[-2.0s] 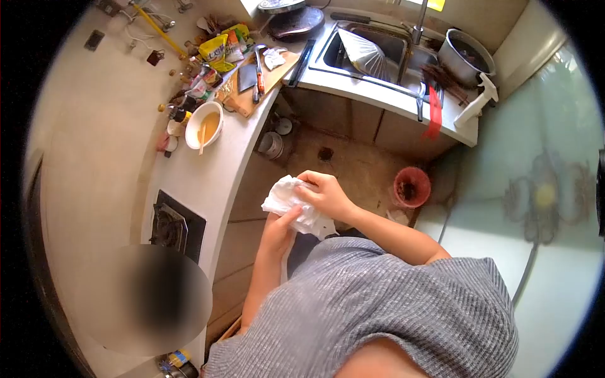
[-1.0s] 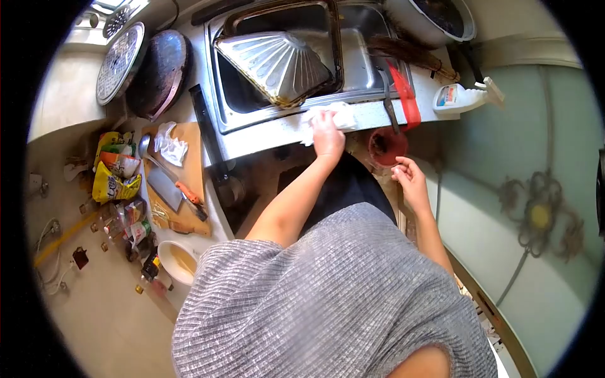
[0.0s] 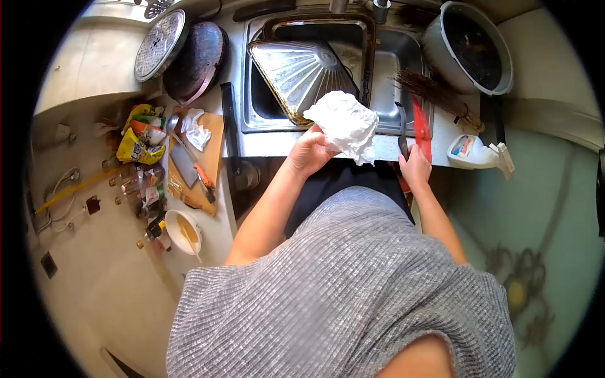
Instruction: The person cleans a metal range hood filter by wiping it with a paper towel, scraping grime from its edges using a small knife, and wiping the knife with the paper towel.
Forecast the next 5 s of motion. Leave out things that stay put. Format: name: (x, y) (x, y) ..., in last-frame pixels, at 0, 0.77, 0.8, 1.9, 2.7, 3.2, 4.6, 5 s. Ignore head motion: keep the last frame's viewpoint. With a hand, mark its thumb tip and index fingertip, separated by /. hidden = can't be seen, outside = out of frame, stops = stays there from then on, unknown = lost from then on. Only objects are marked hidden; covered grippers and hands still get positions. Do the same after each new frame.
white paper towel: (344, 124) (349, 124) (348, 126) (309, 112) (335, 103) (352, 116) (185, 140) (259, 119)
small curved knife with dark handle: (403, 134) (408, 134) (409, 134) (413, 100) (377, 102) (395, 99) (373, 138) (325, 126)
left hand: (327, 138)/(337, 115) (321, 128)/(324, 118) (313, 126)/(319, 120) (300, 112)/(301, 97) (343, 133)/(346, 122) (350, 154)/(349, 162) (173, 136)/(182, 131) (245, 110)/(258, 97)
right hand: (402, 156)/(412, 148) (385, 123)/(386, 122) (392, 123)/(393, 123) (388, 134)/(384, 116) (342, 108)/(348, 92) (357, 117)/(358, 102) (341, 153)/(342, 142) (306, 159)/(311, 150)

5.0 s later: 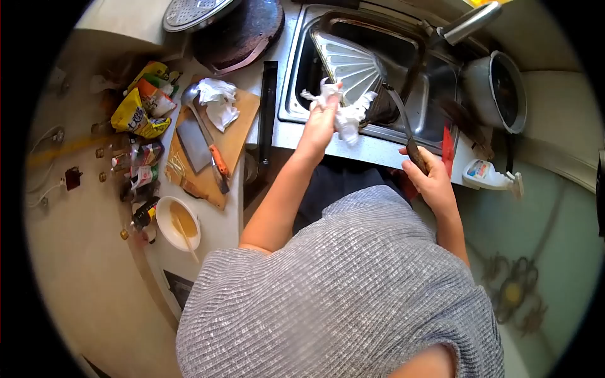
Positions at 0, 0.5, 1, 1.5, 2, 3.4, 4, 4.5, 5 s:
white paper towel: (342, 110) (371, 119) (366, 114) (367, 116) (356, 113) (307, 130) (302, 129) (309, 123) (308, 127)
small curved knife with dark handle: (408, 135) (397, 150) (394, 145) (392, 157) (392, 162) (385, 149) (384, 133) (384, 140) (382, 143)
left hand: (335, 95)/(341, 86) (360, 108)/(365, 103) (338, 102)/(364, 94) (379, 128)/(374, 105) (368, 115)/(352, 95) (306, 128)/(298, 123) (298, 132)/(294, 124) (324, 138)/(317, 130) (345, 120)/(338, 119)
right hand: (404, 163)/(402, 155) (404, 173)/(397, 175) (398, 168)/(394, 173) (396, 178)/(395, 171) (403, 182)/(401, 175) (383, 172)/(388, 166) (392, 148)/(390, 145) (394, 156)/(393, 145) (392, 157)/(390, 148)

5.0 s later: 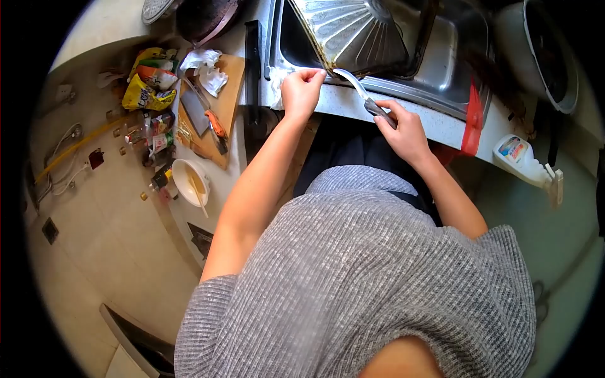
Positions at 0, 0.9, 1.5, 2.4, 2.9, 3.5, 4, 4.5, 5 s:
white paper towel: (279, 86) (282, 89) (308, 64) (322, 66) (322, 67) (324, 68) (324, 67) (322, 68) (306, 46)
small curved knife with dark handle: (367, 99) (370, 93) (370, 94) (372, 96) (368, 94) (367, 84) (373, 83) (383, 65) (393, 81)
left hand: (323, 73)/(318, 73) (275, 86)/(265, 82) (315, 71)/(307, 65) (318, 64)/(319, 61) (320, 67)/(321, 61) (320, 68)/(322, 62) (324, 68)/(327, 60) (317, 65)/(319, 60) (294, 39)/(293, 36)
right hand: (379, 118)/(379, 105) (384, 112)/(383, 99) (386, 113)/(384, 100) (387, 113)/(385, 102) (381, 109)/(380, 100) (377, 102)/(378, 92) (387, 96)/(386, 83) (394, 81)/(395, 71) (402, 99)/(403, 87)

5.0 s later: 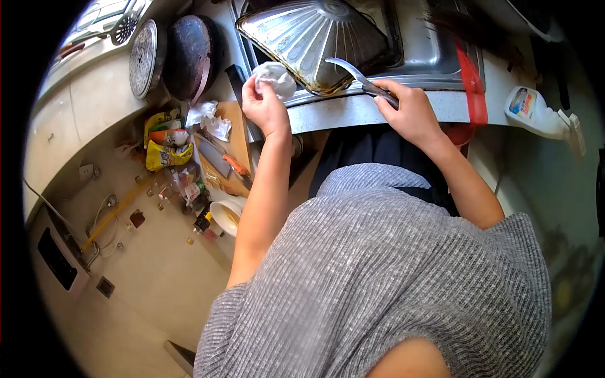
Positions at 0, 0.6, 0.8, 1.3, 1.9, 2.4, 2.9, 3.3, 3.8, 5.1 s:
white paper towel: (274, 80) (296, 79) (289, 92) (296, 101) (302, 88) (315, 30) (313, 33) (315, 29) (314, 34) (312, 49)
small curved knife with dark handle: (364, 82) (369, 102) (368, 102) (348, 114) (380, 101) (366, 53) (340, 50) (338, 50) (339, 55) (342, 65)
left hand: (262, 78)/(261, 74) (300, 85)/(298, 85) (288, 99)/(286, 91) (296, 101)/(301, 101) (293, 86)/(299, 78) (301, 33)/(297, 29) (310, 50)/(282, 28) (303, 89)/(286, 78) (289, 76)/(287, 74) (289, 76)/(285, 74)
right hand: (378, 97)/(377, 84) (384, 118)/(382, 105) (385, 121)/(381, 106) (375, 129)/(364, 111) (397, 118)/(392, 102) (381, 79)/(380, 58) (356, 73)/(347, 55) (351, 72)/(345, 58) (352, 74)/(345, 62) (360, 85)/(349, 71)

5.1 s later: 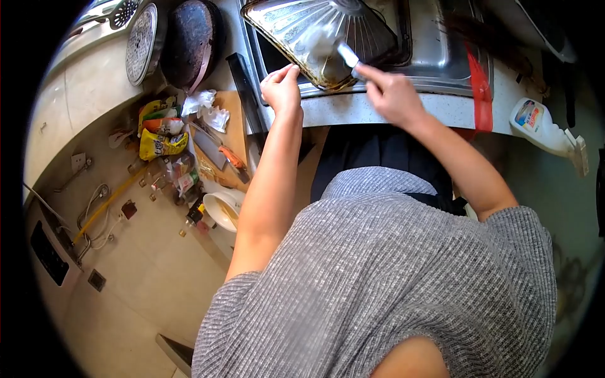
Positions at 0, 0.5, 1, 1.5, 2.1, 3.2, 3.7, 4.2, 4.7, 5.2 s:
white paper towel: (323, 42) (318, 49) (326, 54) (328, 55) (319, 58) (331, 14) (312, 39) (339, 32) (328, 18) (330, 18)
small curved knife with dark handle: (353, 61) (345, 74) (429, 94) (501, 99) (498, 92) stops
left hand: (295, 69)/(291, 66) (315, 63)/(315, 54) (320, 56)/(320, 52) (323, 53)/(322, 51) (313, 59)/(311, 61) (300, 72)/(297, 71) stops
right hand: (371, 84)/(360, 68) (367, 96)/(354, 77) (434, 122)/(442, 109) (497, 120)/(507, 113) (323, 61)/(315, 50) (334, 11)/(332, 13) (315, 38)/(313, 39) (343, 23)/(339, 22) (335, 15)/(332, 11) (337, 17)/(333, 11)

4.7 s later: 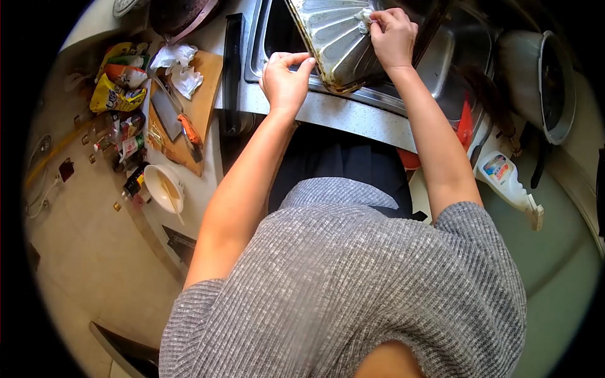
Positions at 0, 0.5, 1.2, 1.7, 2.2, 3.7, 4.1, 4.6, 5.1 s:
white paper towel: (366, 20) (364, 20) (345, 32) (361, 29) (332, 53) (360, 22) (345, 52) (382, 12) (332, 56)
right hand: (375, 21)/(373, 16) (372, 23)/(371, 16) (360, 32)/(356, 25) (374, 31)/(371, 26) (341, 62)/(339, 57) (374, 25)/(369, 22) (357, 56)/(353, 55) (389, 18)/(390, 16) (350, 59)/(342, 57)

